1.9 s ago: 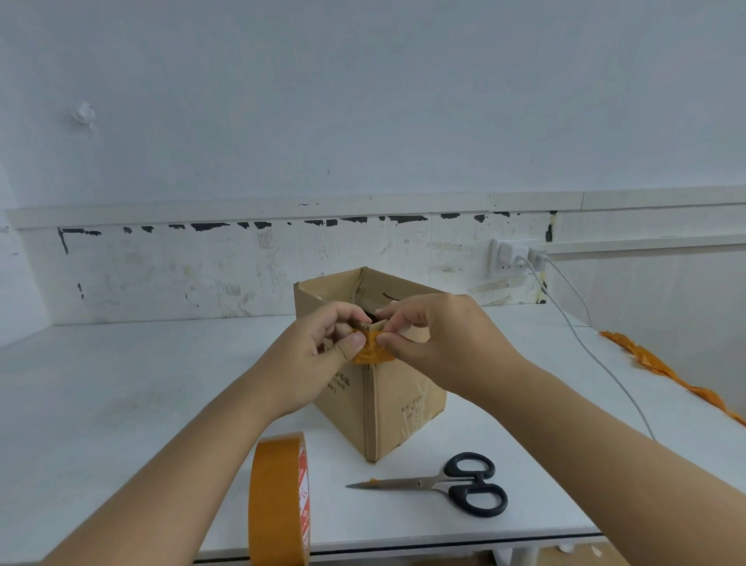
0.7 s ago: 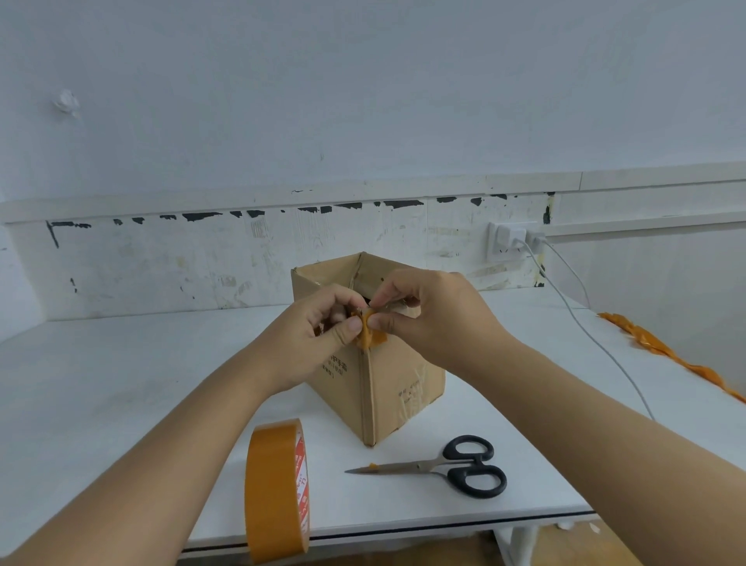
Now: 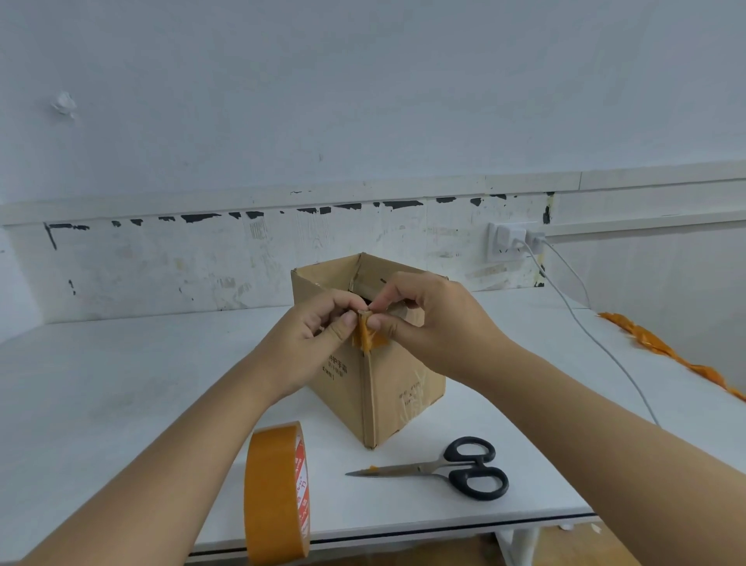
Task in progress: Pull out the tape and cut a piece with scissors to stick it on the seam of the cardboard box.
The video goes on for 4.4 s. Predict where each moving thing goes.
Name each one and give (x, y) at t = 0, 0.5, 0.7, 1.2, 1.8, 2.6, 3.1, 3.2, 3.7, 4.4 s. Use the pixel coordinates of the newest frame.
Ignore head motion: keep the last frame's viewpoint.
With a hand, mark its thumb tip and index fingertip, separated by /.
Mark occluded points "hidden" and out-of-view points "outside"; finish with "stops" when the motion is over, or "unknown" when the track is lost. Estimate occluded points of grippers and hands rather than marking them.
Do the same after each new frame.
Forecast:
left hand: (358, 312)/(377, 311) (355, 331)/(372, 309) (361, 338)/(372, 308) (359, 338)/(371, 309) (357, 327)/(372, 312) (359, 313)/(374, 313) (354, 322)/(372, 310) (356, 332)/(371, 306) (358, 338)/(369, 301) (351, 318)/(366, 308)
right hand: (367, 320)/(371, 312) (369, 340)/(372, 308) (369, 343)/(373, 307) (362, 343)/(371, 307) (360, 339)/(369, 308) (364, 307)/(369, 313) (370, 323)/(368, 309) (372, 332)/(367, 308) (365, 342)/(367, 306) (361, 313)/(370, 312)

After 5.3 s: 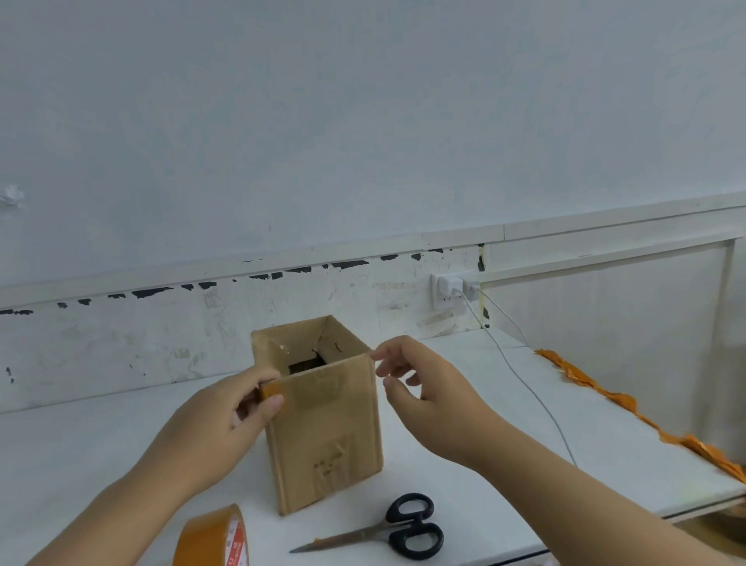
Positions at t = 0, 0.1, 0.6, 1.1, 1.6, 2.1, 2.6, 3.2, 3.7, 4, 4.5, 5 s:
open cardboard box: (319, 414) (306, 414) (290, 421) (282, 427) (296, 429) stops
piece of orange tape: (269, 391) (245, 393) hidden hidden hidden hidden hidden hidden hidden hidden hidden hidden
left hand: (278, 405)/(286, 390) (256, 405)/(263, 387) (206, 392)/(225, 377) (257, 408)/(277, 387) (263, 397)/(274, 390) (270, 396)/(274, 393) (270, 401)/(275, 391) (269, 404)/(277, 388) (272, 411)/(278, 387) (275, 418)/(278, 384) stops
right hand: (387, 377)/(369, 361) (393, 380)/(375, 364) (341, 408)/(329, 391) (294, 396)/(275, 369) (271, 399)/(275, 383) (269, 400)/(279, 395) (272, 396)/(276, 396) (273, 400)/(278, 385) (274, 409)/(279, 383) (278, 417)/(281, 380) stops

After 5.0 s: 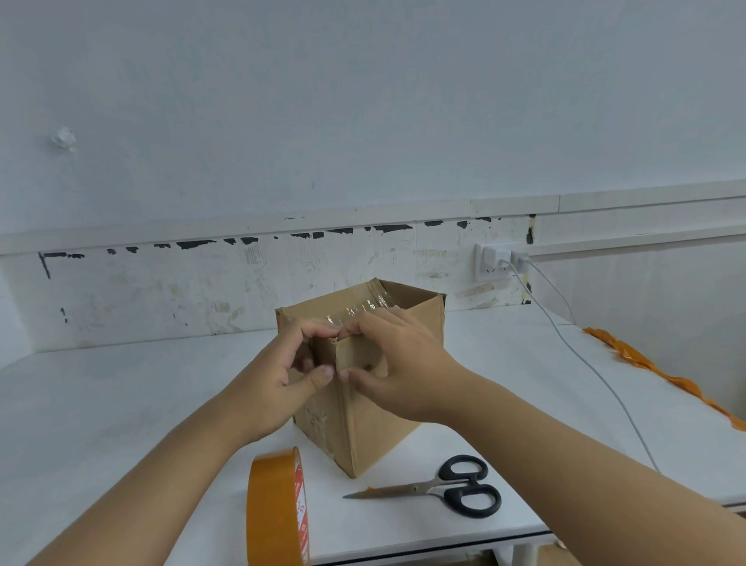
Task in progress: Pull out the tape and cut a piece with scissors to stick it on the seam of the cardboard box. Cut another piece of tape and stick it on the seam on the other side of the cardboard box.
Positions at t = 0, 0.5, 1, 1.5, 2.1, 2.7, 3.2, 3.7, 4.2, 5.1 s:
orange tape roll: (277, 511) (277, 511) (277, 511) (277, 511) (277, 511) (277, 511) (277, 511) (276, 521) (295, 513) (264, 516)
left hand: (331, 367)/(340, 333) (333, 375)/(338, 333) (332, 353)/(340, 336) (331, 350)/(340, 336) (334, 345)/(340, 340) (344, 337)/(345, 332) (291, 360)/(288, 322) outside outside outside
right hand: (341, 370)/(338, 334) (341, 369)/(339, 331) (335, 356)/(337, 334) (340, 347)/(338, 345) (336, 338)/(339, 344) (341, 332)/(346, 337) (369, 335)/(344, 309) outside/(274, 532) outside (260, 552)/(253, 556)

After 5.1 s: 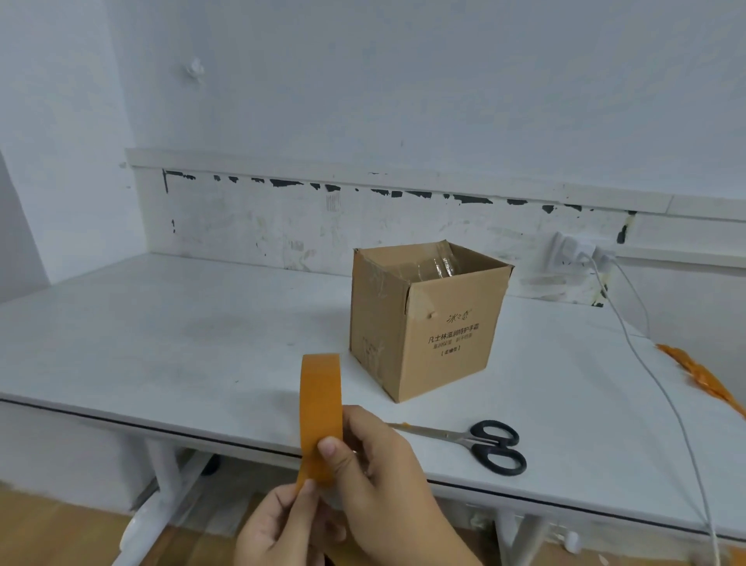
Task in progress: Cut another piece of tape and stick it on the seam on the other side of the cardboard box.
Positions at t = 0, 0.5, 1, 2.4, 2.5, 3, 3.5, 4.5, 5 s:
orange tape roll: (322, 411) (318, 395) (330, 391) stops
black-handled scissors: (464, 439) (464, 439) (464, 439) (464, 439) (464, 439) (464, 439) (465, 447) (401, 519) (361, 492)
left hand: (316, 485)/(331, 503) (324, 485)/(337, 505) (313, 524)/(318, 543) (324, 505)/(338, 511) (301, 465)/(327, 480) (323, 486)/(326, 482) (310, 509)/(303, 483) (326, 506)/(320, 486) (334, 507)/(319, 490)
right hand: (319, 432)/(313, 433) (313, 411)/(312, 422) (325, 409)/(323, 411) (322, 429)/(320, 404) (327, 430)/(323, 398) (504, 423)/(484, 407) (488, 453)/(490, 454) (414, 538)/(429, 524) (370, 499)/(389, 482)

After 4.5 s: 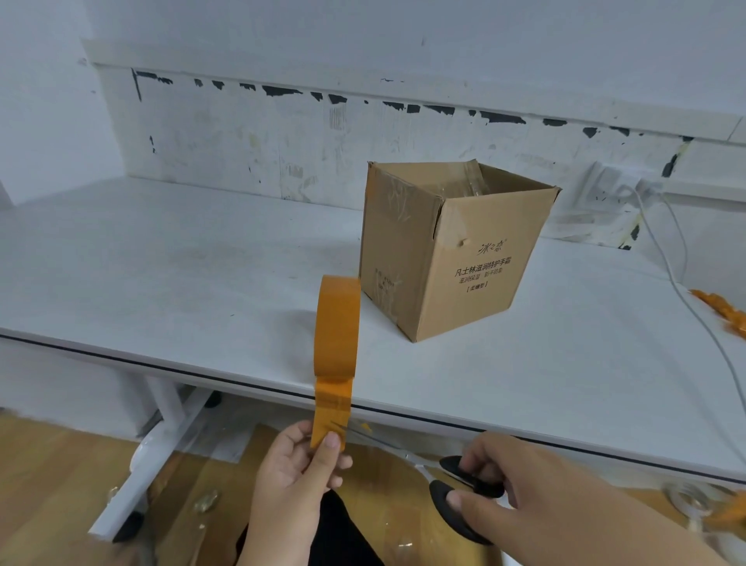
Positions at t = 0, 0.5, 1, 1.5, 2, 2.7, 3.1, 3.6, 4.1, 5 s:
black-handled scissors: (422, 464) (377, 436) hidden hidden hidden (472, 376) stops
piece of orange tape: hidden hidden hidden hidden (449, 373) (443, 220) (441, 234) (440, 228) (437, 220) (425, 244)
right hand: (443, 488)/(456, 471) (390, 445)/(410, 427) unknown

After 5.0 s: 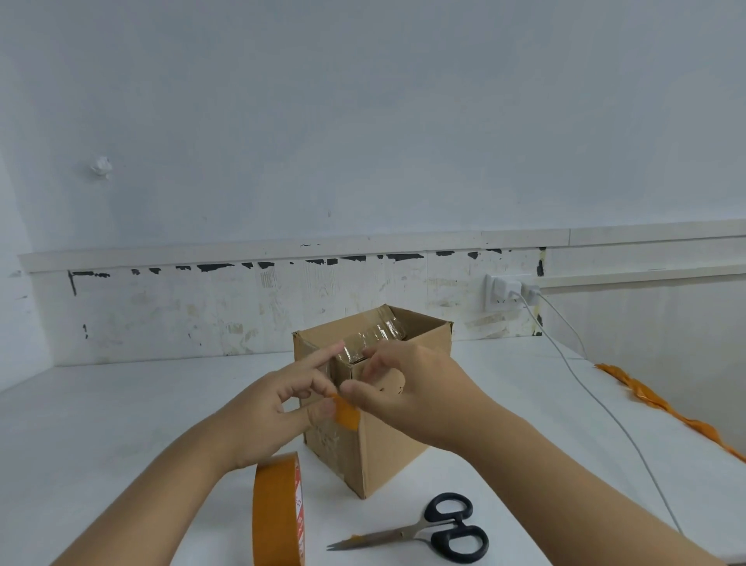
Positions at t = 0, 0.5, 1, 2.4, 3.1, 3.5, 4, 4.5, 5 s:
piece of orange tape: (345, 412) (348, 391) (352, 388) (355, 383) (357, 387) (358, 385) (358, 388) (357, 387) (355, 381)
left hand: (337, 401)/(344, 406) (339, 390)/(340, 401) (342, 389)/(341, 398) (348, 379)/(341, 366) (349, 379)/(361, 354) (348, 363)/(356, 369) (349, 367)/(358, 369) (350, 371)/(360, 367) (350, 382)/(358, 364)
right hand: (343, 385)/(361, 384) (350, 391)/(364, 387) (366, 374)/(368, 383) (365, 369)/(371, 376) (357, 375)/(367, 363) (356, 365)/(372, 368) (355, 371)/(366, 366) (354, 371)/(367, 365) (353, 380)/(366, 363)

